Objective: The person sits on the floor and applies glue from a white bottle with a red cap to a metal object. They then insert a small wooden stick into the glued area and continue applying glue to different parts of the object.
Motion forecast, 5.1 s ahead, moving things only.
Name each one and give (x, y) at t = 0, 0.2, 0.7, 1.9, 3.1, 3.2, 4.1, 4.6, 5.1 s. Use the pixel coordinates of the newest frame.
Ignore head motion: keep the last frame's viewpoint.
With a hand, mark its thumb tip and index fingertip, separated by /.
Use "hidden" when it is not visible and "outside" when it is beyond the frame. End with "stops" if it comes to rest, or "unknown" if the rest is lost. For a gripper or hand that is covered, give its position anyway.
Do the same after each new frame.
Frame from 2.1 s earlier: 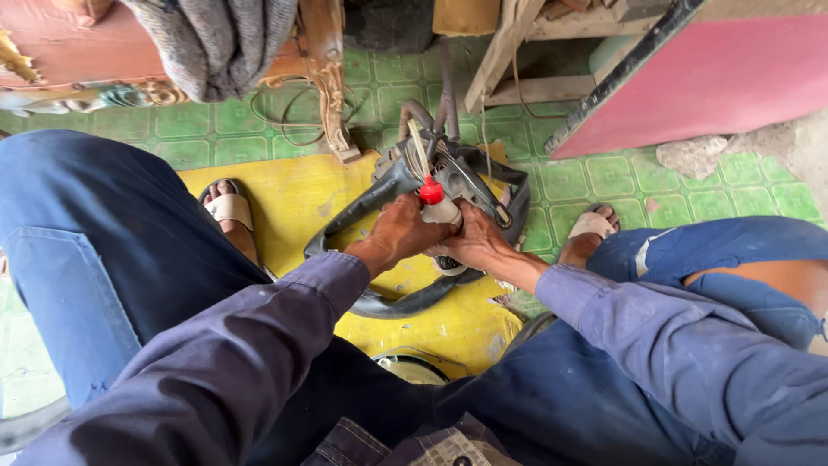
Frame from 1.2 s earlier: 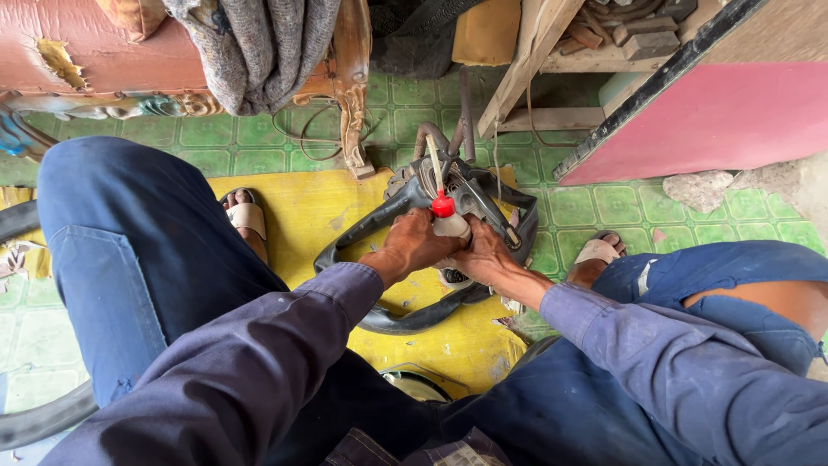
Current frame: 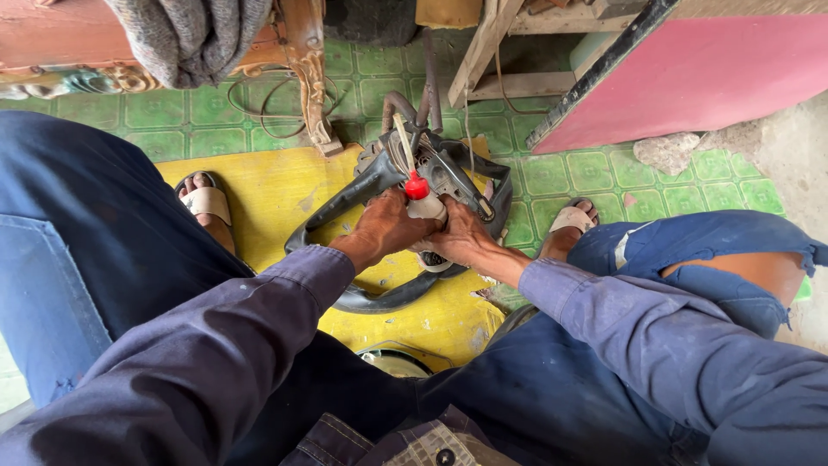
white glue bottle with red cap: (426, 211) (424, 211) (425, 212) (425, 212) (439, 229) (439, 228) (437, 217) stops
left hand: (441, 225)/(411, 208) (440, 226)/(414, 210) (439, 229)/(414, 211) (439, 230)/(412, 214) (434, 230)/(401, 219) (435, 233)/(402, 226) (441, 224)/(398, 205) (438, 229)/(409, 225) (438, 229)/(407, 220)
right hand: (412, 247)/(431, 215) (412, 247)/(431, 216) (412, 248)/(433, 215) (411, 245)/(431, 213) (423, 256)/(432, 249) (422, 250)/(430, 248) (427, 219)/(433, 223) (423, 218)/(432, 219) (430, 220)/(437, 223)

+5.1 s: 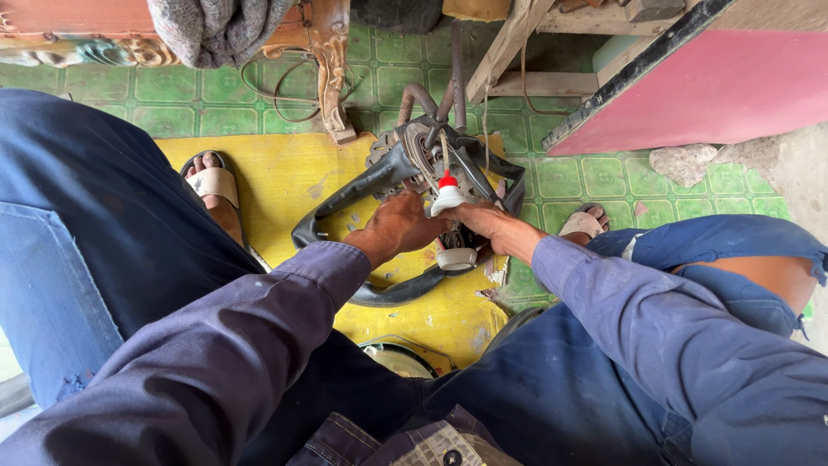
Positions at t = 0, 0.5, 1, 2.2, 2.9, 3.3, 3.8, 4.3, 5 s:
white glue bottle with red cap: (452, 211) (448, 225) (440, 190) (431, 161) (432, 161) (432, 157) (433, 157) (428, 168) (431, 167)
left hand: (450, 226)/(417, 215) (449, 225)/(416, 204) (466, 210)/(443, 191) (458, 190)/(432, 152) (455, 186)/(423, 137) (462, 180)/(420, 135) (463, 182)/(422, 138) (453, 191)/(415, 140) (459, 186)/(416, 146)
right hand: (440, 215)/(447, 219) (438, 253)/(438, 231) (424, 230)/(436, 186) (422, 199)/(439, 146) (423, 197)/(440, 140) (426, 189)/(441, 136) (423, 192)/(441, 141) (417, 201)/(437, 154) (423, 200)/(440, 154)

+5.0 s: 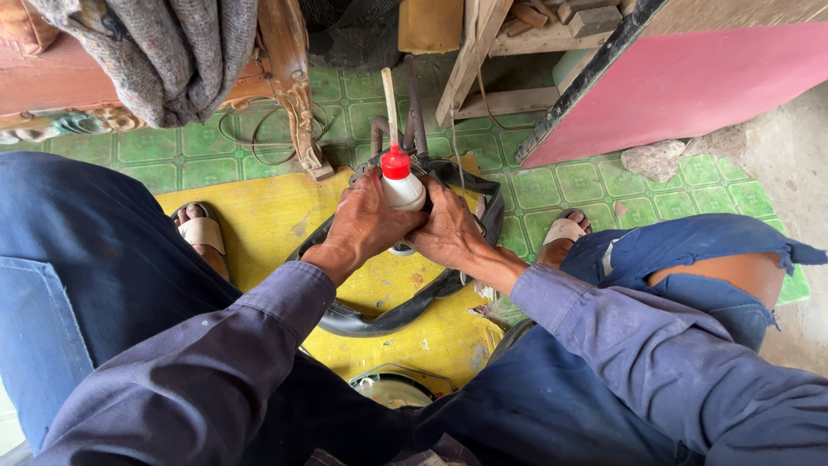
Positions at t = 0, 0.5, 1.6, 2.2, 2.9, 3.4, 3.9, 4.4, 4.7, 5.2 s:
white glue bottle with red cap: (402, 197) (403, 197) (401, 199) (402, 198) (399, 194) (397, 195) (403, 187) (418, 101) outside outside
left hand: (429, 212)/(387, 179) (429, 210)/(388, 178) (424, 223)/(390, 177) (427, 217)/(385, 176) (406, 20)/(388, 38) (362, 54)/(336, 38) unknown
right hand: (398, 228)/(410, 183) (396, 228)/(410, 180) (391, 234)/(405, 187) (394, 228)/(409, 185) (379, 222)/(403, 175) (378, 225)/(403, 178) (381, 215)/(401, 174) (400, 134)/(412, 94) (421, 21)/outside outside

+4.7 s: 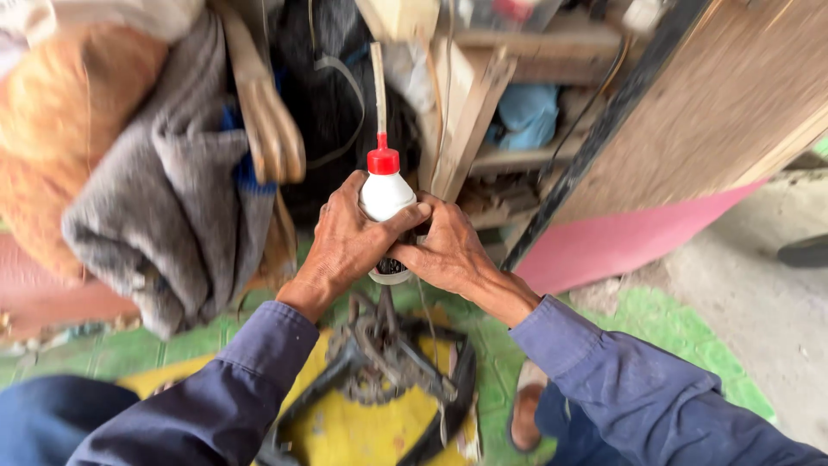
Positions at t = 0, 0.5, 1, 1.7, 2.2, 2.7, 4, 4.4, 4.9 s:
white glue bottle with red cap: (388, 214) (406, 139) (410, 144) (386, 109) (383, 86) (381, 86) (368, 339) (349, 415) (423, 382)
left hand: (426, 211)/(389, 196) (438, 154)/(397, 142) (437, 146)/(412, 138) (409, 89)/(388, 102) (400, 64)/(381, 76) (407, 57)/(368, 59) (391, 297)/(378, 288) (374, 407)/(355, 366) (393, 368)/(379, 346)
right hand: (383, 245)/(398, 208) (398, 191)/(412, 168) (395, 198)/(404, 186) (415, 30)/(426, 10) (395, 25)/(415, 25) (393, 22)/(410, 22) (376, 304)/(377, 283) (361, 381)/(366, 367) (451, 355)/(457, 344)

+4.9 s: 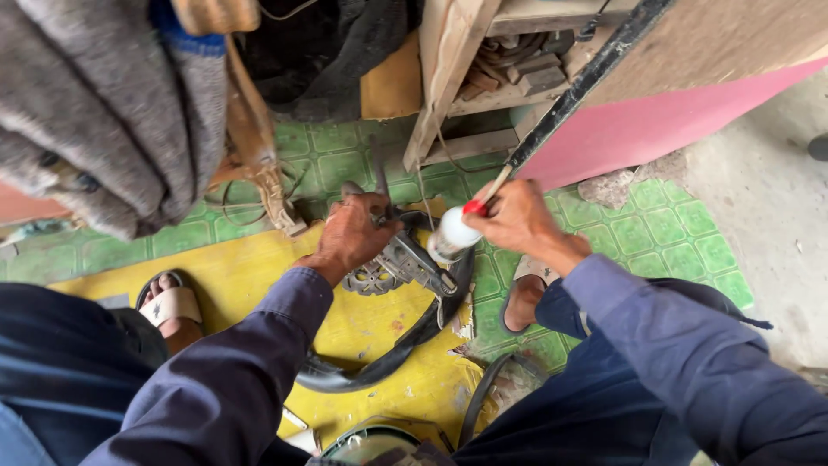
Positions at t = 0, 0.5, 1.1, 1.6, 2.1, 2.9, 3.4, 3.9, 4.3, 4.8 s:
white glue bottle with red cap: (455, 233) (561, 116) (489, 202) stops
left hand: (400, 229)/(384, 204) (486, 169)/(474, 150) (474, 151)/(461, 133) (490, 10)/(465, 1) outside outside outside outside outside outside
right hand: (467, 219)/(474, 207) (531, 190)/(542, 181) (492, 200)/(503, 204) (479, 24)/(472, 19) outside outside outside outside outside outside

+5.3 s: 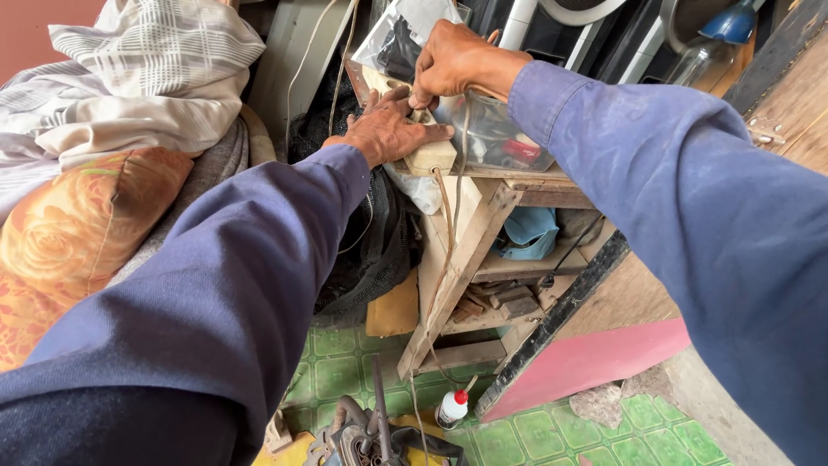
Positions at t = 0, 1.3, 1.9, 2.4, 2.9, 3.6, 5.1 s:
beige electric plug with cord: (419, 113) (427, 118) (430, 39) (427, 61) (452, 127) (456, 263) (492, 423)
left hand: (452, 130)/(437, 109) (455, 136)/(438, 118) (447, 132)/(435, 107) (436, 131)/(402, 100) (420, 155)/(400, 124) (442, 287)/(427, 261) (418, 365)/(412, 337)
right hand: (420, 102)/(420, 90) (426, 106)/(428, 98) (429, 43)/(433, 37) (434, 38)/(441, 41) (466, 114)/(469, 108) (475, 256)/(468, 243) (513, 420)/(504, 411)

